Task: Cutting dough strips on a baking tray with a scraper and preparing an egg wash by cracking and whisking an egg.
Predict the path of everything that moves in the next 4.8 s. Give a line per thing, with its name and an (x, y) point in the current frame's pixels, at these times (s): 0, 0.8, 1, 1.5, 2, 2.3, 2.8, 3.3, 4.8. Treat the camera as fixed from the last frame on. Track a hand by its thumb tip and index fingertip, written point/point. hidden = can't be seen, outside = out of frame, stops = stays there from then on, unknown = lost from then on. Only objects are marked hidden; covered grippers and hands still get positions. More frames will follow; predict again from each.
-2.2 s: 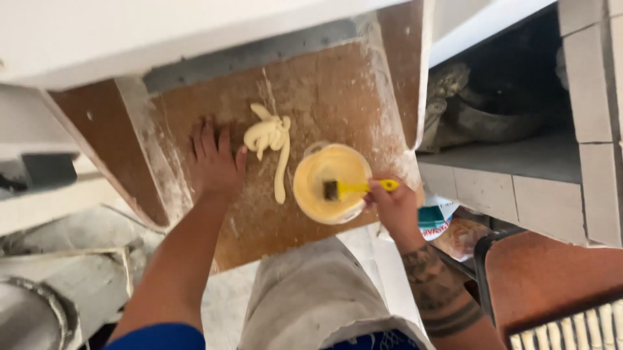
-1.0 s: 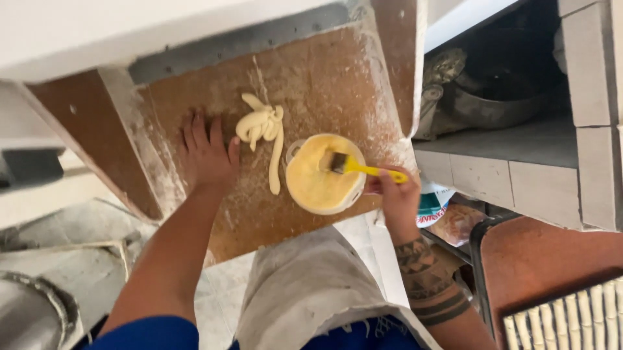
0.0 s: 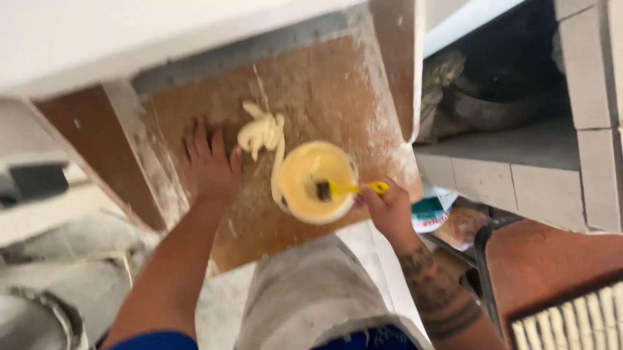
white plastic bowl of egg wash: (317, 182) (304, 186) (302, 181) (294, 174) (294, 172) (291, 171) (293, 172) (295, 170) (298, 167)
yellow-handled pastry brush: (347, 189) (350, 178) (342, 184) (337, 190) (332, 185) (338, 186) (337, 187) (335, 196) (350, 184)
left hand: (241, 146)/(218, 125) (280, 178)/(273, 179) stops
right hand: (360, 184)/(365, 188) (360, 175)/(361, 172) (355, 180)/(360, 177) (353, 182)/(355, 186) (349, 181)/(350, 178) (355, 182)/(353, 186) (355, 179)/(356, 188) (354, 193)/(356, 187) (367, 189)/(365, 183)

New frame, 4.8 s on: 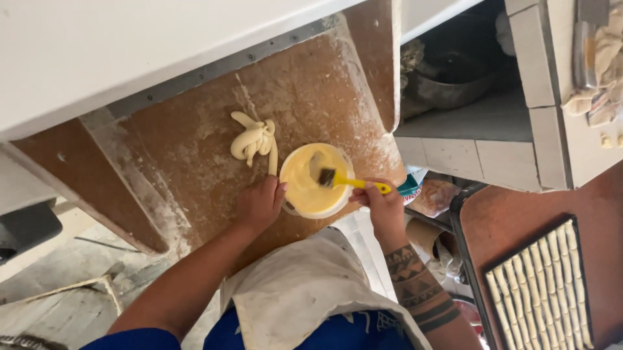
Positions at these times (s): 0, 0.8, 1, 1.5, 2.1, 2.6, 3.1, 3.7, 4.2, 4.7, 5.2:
yellow-handled pastry brush: (349, 182) (344, 183) (344, 182) (344, 196) (352, 197) (352, 184) (341, 197) (338, 190) (342, 179) (342, 193) (355, 189)
left hand: (285, 189)/(275, 189) (286, 190)/(275, 191) (285, 189)/(275, 192) (286, 188)/(275, 192) (298, 207)/(297, 220) stops
right hand: (367, 185)/(363, 180) (361, 188)/(356, 183) (361, 187)/(356, 183) (368, 192)/(365, 188) (377, 195)/(372, 190) (366, 194)/(364, 189) (361, 190)/(358, 187) (360, 188)/(355, 184) (359, 182)/(354, 175) (364, 188)/(360, 183) (374, 193)/(369, 187)

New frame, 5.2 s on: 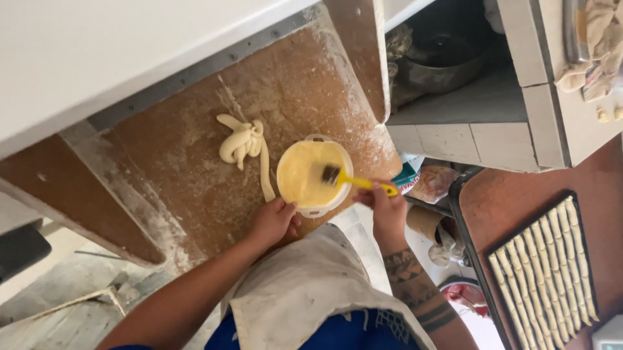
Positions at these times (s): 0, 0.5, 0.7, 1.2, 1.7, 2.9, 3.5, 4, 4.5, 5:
yellow-handled pastry brush: (353, 181) (357, 183) (359, 183) (347, 185) (352, 179) (339, 183) (348, 166) (343, 172) stops
right hand: (373, 183)/(368, 178) (374, 192)/(370, 186) (374, 194)/(370, 189) (368, 184)/(364, 179) (373, 180)/(368, 175) (363, 176)/(360, 171) (362, 163)/(359, 158) (354, 167)/(353, 164) (359, 169)/(360, 171) (355, 163)/(359, 165)

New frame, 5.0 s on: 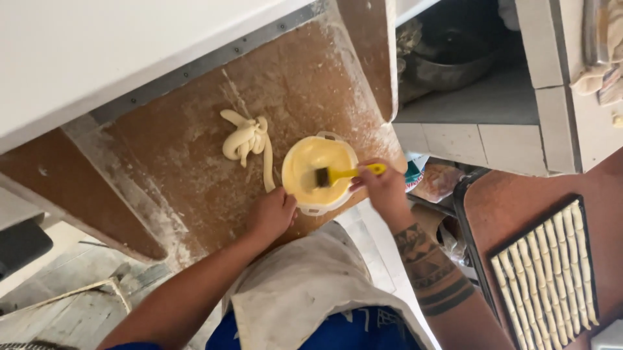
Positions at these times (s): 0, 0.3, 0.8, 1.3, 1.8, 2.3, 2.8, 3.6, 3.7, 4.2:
white plastic bowl of egg wash: (319, 174) (320, 173) (321, 175) (321, 172) (321, 171) (323, 178) (352, 185) (467, 239) (481, 241) (523, 228)
yellow-handled pastry brush: (345, 174) (353, 162) (350, 170) (359, 171) (353, 181) (357, 178) (384, 192) (507, 265) (515, 272) (540, 255)
left hand: (297, 199)/(292, 213) (296, 197)/(292, 212) (295, 196)/(292, 210) (294, 196)/(290, 210) (292, 189)/(280, 185) (293, 192)/(286, 167) (321, 201)/(312, 173) (449, 252)/(441, 221) (463, 253)/(456, 223) (510, 232)/(505, 209)
right hand: (359, 165)/(362, 166) (366, 159)/(362, 156) (361, 162)/(366, 163) (376, 168)/(372, 161) (376, 177)/(373, 172) (377, 177)/(372, 172) (406, 196)/(400, 191) (519, 275)/(513, 268) (529, 281)/(521, 274) (548, 261)/(541, 255)

